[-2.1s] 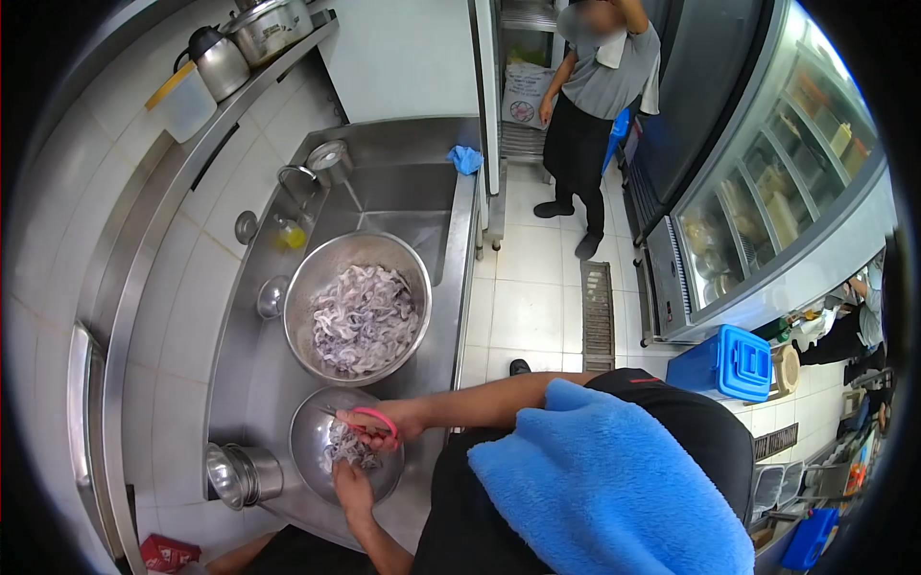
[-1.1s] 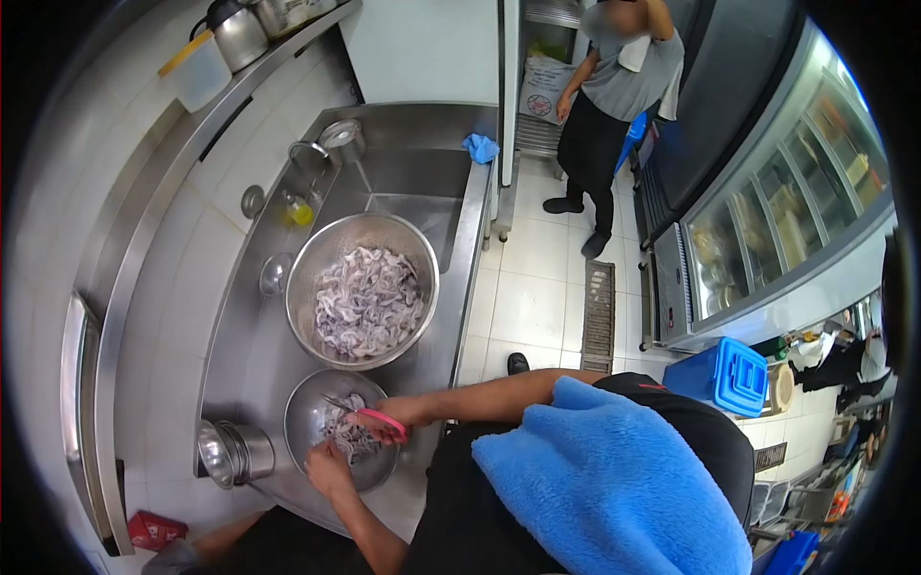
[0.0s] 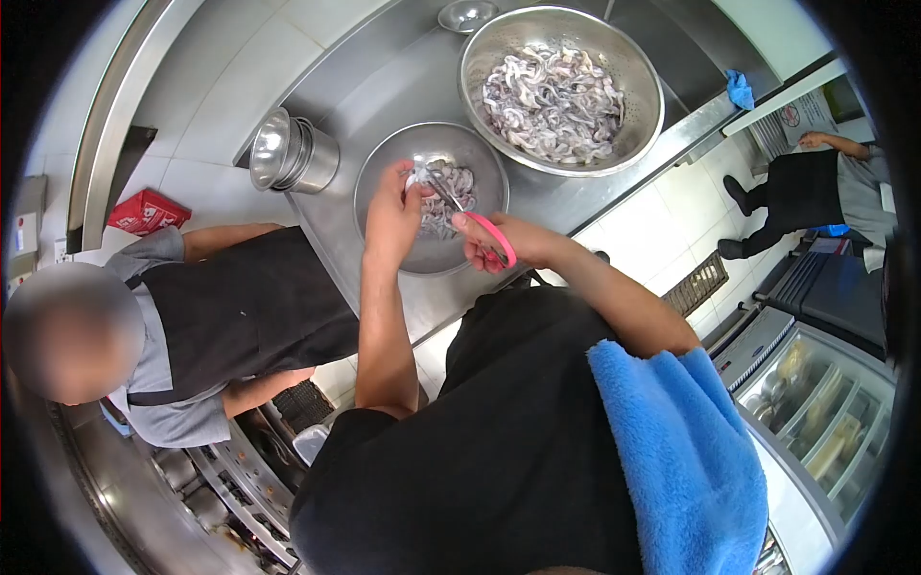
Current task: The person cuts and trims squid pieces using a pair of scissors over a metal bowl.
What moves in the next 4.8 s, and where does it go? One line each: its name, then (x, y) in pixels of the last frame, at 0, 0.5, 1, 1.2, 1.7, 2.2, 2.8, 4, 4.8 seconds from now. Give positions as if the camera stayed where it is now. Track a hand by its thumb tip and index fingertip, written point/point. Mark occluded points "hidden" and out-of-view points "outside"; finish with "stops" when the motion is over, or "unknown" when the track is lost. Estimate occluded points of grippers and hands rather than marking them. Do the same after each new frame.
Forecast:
pink-handled scissors: (471, 217) (469, 218) (470, 213) (468, 208) (477, 206) (473, 210) (470, 216) (495, 210) (637, 224)
small pale squid piece: (419, 175) (426, 184) (433, 181) (439, 182) (452, 188) (450, 191) (441, 197) hidden hidden
left hand: (414, 185)/(410, 165) (424, 187)/(410, 154) (439, 197)/(438, 151) (443, 192)/(456, 165) (454, 198)/(464, 192) (454, 200)/(460, 193) (436, 208)/(442, 192) (403, 198)/(398, 174) (577, 111)/(581, 106)
right hand: (456, 216)/(477, 261) (455, 218)/(472, 260) (456, 214)/(473, 256) (458, 207)/(473, 254) (475, 184)/(469, 242) (472, 191)/(476, 244) (468, 199)/(475, 254) (476, 190)/(488, 238) (626, 219)/(620, 255)

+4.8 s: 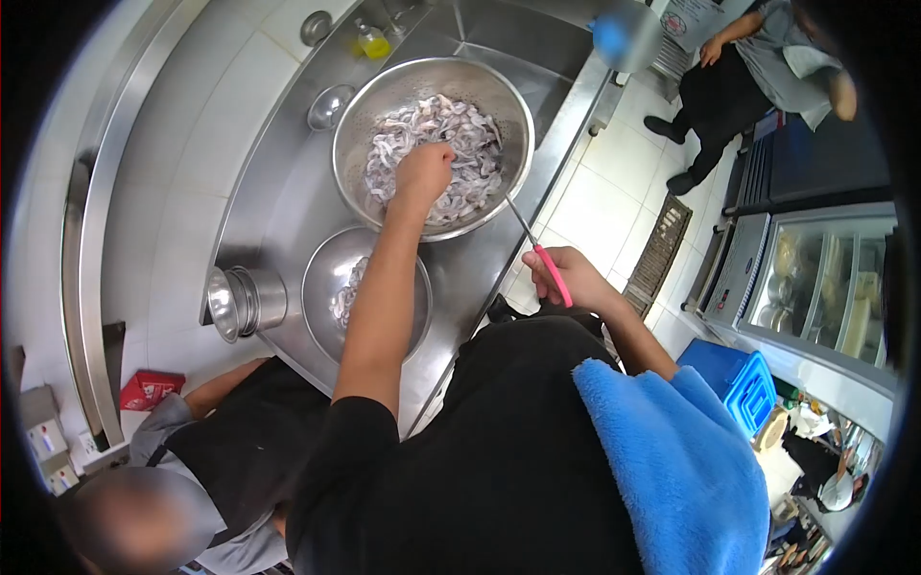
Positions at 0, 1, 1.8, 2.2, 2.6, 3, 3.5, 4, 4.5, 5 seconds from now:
pink-handled scissors: (538, 250) (558, 255) (486, 291) (376, 313) (362, 320) (361, 336) (367, 331) (369, 307) (373, 290) (355, 289)
squid piece with long tentacles: hidden (453, 149) (333, 112) (275, 208) (301, 290) (327, 311) (348, 306) (359, 305) stops
left hand: (448, 163)/(451, 156) (456, 155)/(461, 141) (334, 118)/(334, 91) (268, 208)/(266, 177) (290, 299)/(276, 282) (339, 324)/(322, 273) (356, 313)/(369, 319) (364, 313)/(365, 306) (367, 322)/(342, 289) (368, 320)/(338, 287)
right hand: (523, 254)/(538, 284) (540, 246)/(551, 264) (490, 282)/(464, 324) (373, 292)/(362, 351) (352, 311)/(359, 351) (348, 339)/(375, 367) (358, 316)/(386, 363) (355, 288)/(383, 330) (367, 318)/(385, 309) (364, 314)/(371, 296)

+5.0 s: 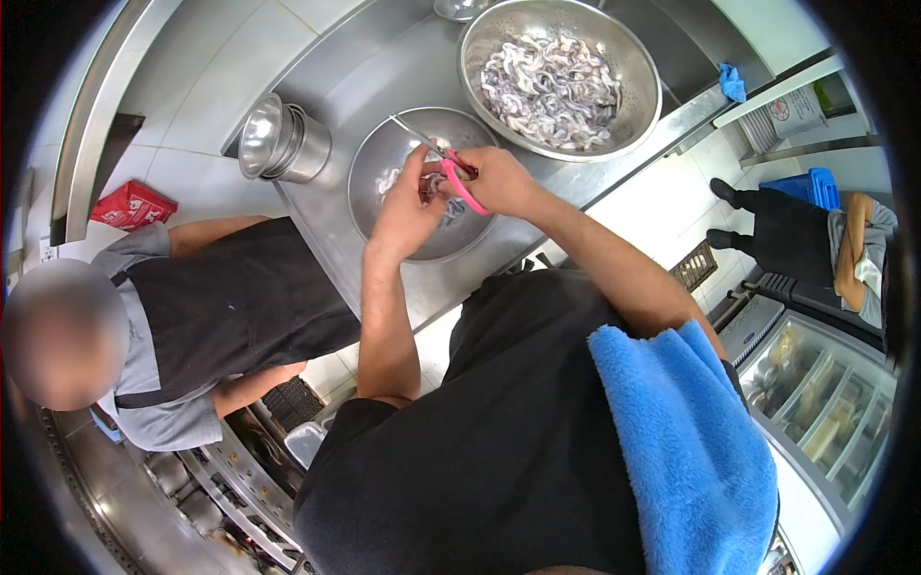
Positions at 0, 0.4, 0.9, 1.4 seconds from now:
pink-handled scissors: (445, 158) (449, 145) (458, 137) (475, 215)
squid piece with long tentacles: (433, 178) (435, 170) (440, 197) (418, 179)
left hand: (443, 194)/(427, 147) (433, 193)/(427, 163) (436, 186)/(445, 183) (409, 165)/(416, 167)
right hand: (444, 186)/(454, 173) (451, 172)/(455, 168) (450, 162)/(458, 163) (461, 228)/(496, 239)

